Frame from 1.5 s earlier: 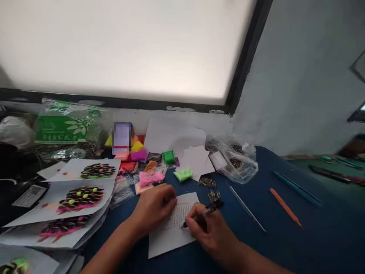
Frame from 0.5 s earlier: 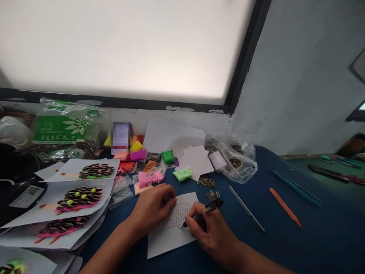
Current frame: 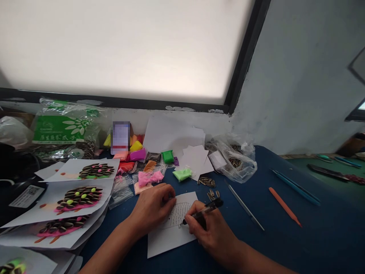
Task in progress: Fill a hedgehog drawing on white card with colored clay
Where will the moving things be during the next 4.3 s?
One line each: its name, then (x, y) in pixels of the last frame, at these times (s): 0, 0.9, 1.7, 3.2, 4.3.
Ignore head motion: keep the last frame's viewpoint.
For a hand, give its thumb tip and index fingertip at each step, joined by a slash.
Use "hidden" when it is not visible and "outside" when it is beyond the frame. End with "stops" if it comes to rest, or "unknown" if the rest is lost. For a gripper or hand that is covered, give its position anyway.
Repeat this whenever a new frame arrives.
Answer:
black marker pen: (202, 212) (210, 209) stops
right hand: (185, 215)/(188, 224) (192, 211)/(198, 222) stops

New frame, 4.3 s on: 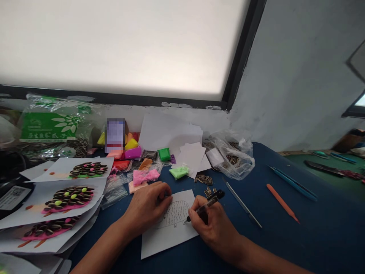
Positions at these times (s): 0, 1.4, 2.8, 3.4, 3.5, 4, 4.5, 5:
left hand: (169, 197)/(169, 198) (165, 189)/(167, 193) (168, 198)/(169, 202) (173, 195)/(166, 204) (173, 196)/(166, 204) (171, 189)/(167, 196) (169, 193)/(169, 199) (170, 189)/(167, 198)
right hand: (188, 210)/(195, 220) (218, 212)/(237, 218) (224, 218)/(226, 224) (229, 214)/(223, 217) (228, 212)/(222, 216) (229, 212)/(221, 215) (234, 213)/(217, 212) (232, 209)/(219, 214)

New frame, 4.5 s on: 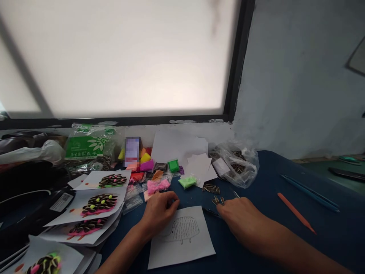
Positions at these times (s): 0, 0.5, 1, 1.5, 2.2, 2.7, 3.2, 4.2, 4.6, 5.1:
bag of light green clay: (188, 182) (188, 182) (188, 182) (188, 181) (185, 186) (182, 189) (175, 188) stops
left hand: (178, 201)/(178, 207) (179, 197)/(177, 206) (175, 195)/(174, 205) (173, 190)/(173, 199) (180, 181)/(188, 175) (177, 177)/(182, 181) (172, 179)/(173, 177) (175, 182)/(172, 184) (175, 181)/(176, 182) (174, 185)/(173, 183)
right hand: (240, 221)/(224, 221) (238, 217)/(227, 222) (234, 213)/(221, 211) (204, 190)/(198, 193) (185, 193)/(178, 193) (182, 183)/(183, 186) (182, 182)/(184, 190) (177, 187)/(183, 193) (182, 186)/(186, 191) (179, 191)/(174, 185)

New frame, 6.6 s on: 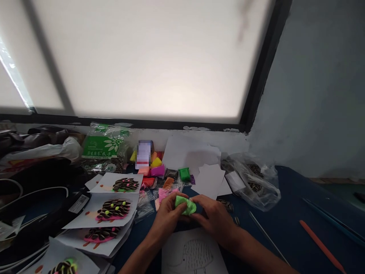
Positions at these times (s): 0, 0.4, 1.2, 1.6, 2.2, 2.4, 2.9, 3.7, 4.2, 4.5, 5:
small piece of light green clay: hidden hidden hidden hidden hidden hidden hidden (204, 204) (200, 211) (199, 213) (202, 207)
left hand: (192, 202)/(187, 199) (191, 194)/(190, 195) (191, 198)/(187, 205) (195, 203)/(188, 208) (194, 203)/(193, 199) (195, 205)/(191, 205) (194, 202)/(191, 199) (191, 196)/(187, 200) (191, 203)/(188, 197) (194, 200)/(186, 207) (193, 199)/(188, 201)
right hand: (193, 215)/(187, 204) (196, 208)/(192, 201) (194, 215)/(188, 206) (191, 218)/(189, 212) (193, 211)/(190, 204) (191, 212)/(189, 209) (193, 210)/(190, 210) (196, 202)/(196, 209) (194, 213)/(189, 207) (192, 215)/(191, 213) (197, 208)/(192, 212)

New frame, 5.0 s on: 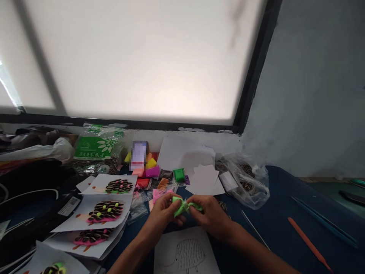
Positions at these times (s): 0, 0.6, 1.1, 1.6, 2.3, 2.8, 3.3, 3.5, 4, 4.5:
bag of light green clay: (180, 205) (181, 206) (181, 203) (182, 209) (182, 205) (183, 197) (190, 200) (188, 202) (183, 189) (185, 191)
small piece of light green clay: (196, 206) (193, 211) (199, 201) (194, 213) (196, 209) hidden hidden hidden (159, 191) hidden
left hand: (187, 199)/(182, 201) (187, 201)/(185, 203) (186, 199)/(182, 198) (189, 204)/(186, 203) (188, 199)/(186, 201) (183, 205)/(177, 185) (187, 190)/(190, 192) (191, 194)/(192, 192) (165, 175)/(162, 177) (165, 179)/(162, 177)
right hand: (191, 208)/(185, 211) (189, 213)/(187, 213) (193, 200)/(189, 204) (191, 215)/(188, 216) (192, 208)/(190, 210) (200, 198)/(196, 201) (191, 207)/(183, 196) (189, 207)/(179, 198) (180, 206)/(176, 204) (155, 205)/(155, 197)

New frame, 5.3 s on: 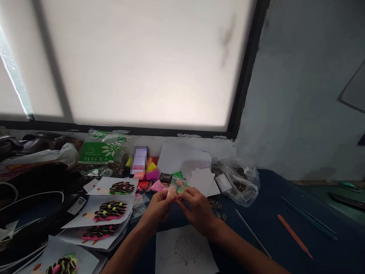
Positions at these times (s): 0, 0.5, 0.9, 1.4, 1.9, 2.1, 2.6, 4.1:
bag of peach clay: (173, 192) (175, 198) (175, 199) (177, 189) (176, 195) (178, 195) (178, 196) (171, 203)
left hand: (181, 191)/(177, 198) (181, 192)/(178, 200) (180, 194)/(179, 197) (179, 190)/(175, 193) (180, 193)/(178, 202) (179, 193)/(177, 202) (177, 189)/(175, 189) (182, 200)/(177, 202)
right hand: (179, 199)/(178, 201) (186, 189)/(186, 194) (185, 196)/(187, 201) (184, 193)/(188, 198) (181, 196)/(182, 204) (184, 194)/(186, 200) (185, 196)/(190, 197) (179, 205)/(176, 201)

